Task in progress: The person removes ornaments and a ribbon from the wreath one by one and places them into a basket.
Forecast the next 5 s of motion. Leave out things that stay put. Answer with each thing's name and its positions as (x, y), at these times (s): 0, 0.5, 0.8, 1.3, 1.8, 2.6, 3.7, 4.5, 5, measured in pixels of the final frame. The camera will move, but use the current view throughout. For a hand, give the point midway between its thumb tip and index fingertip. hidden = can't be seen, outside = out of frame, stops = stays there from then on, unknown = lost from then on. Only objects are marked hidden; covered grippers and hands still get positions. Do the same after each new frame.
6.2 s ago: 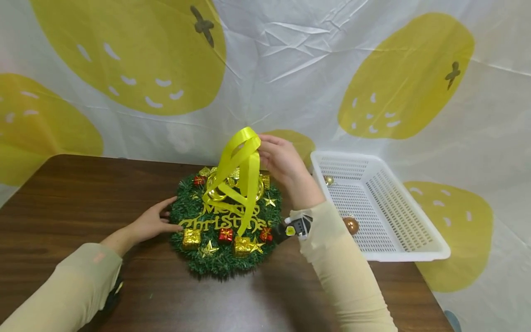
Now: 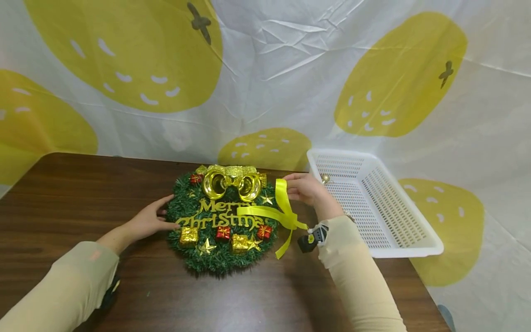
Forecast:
yellow satin ribbon: (283, 217) (276, 222) (275, 221) (272, 222) (271, 222) (272, 226) (276, 210) (293, 203) (303, 180)
right hand: (284, 182) (268, 199) (268, 202) (264, 207) (260, 211) (258, 206) (273, 191) (292, 187) (309, 165)

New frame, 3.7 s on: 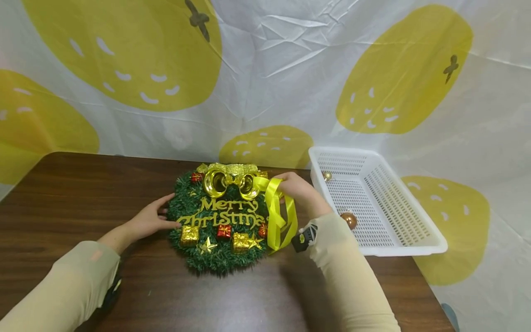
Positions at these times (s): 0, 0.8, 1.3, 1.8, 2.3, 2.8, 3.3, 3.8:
yellow satin ribbon: (277, 208) (294, 201) (304, 178) (327, 167) (358, 167) (367, 180) (377, 190) (360, 207)
right hand: (275, 189) (294, 185) (310, 163) (336, 150) (369, 152) (378, 166) (384, 176) (371, 185)

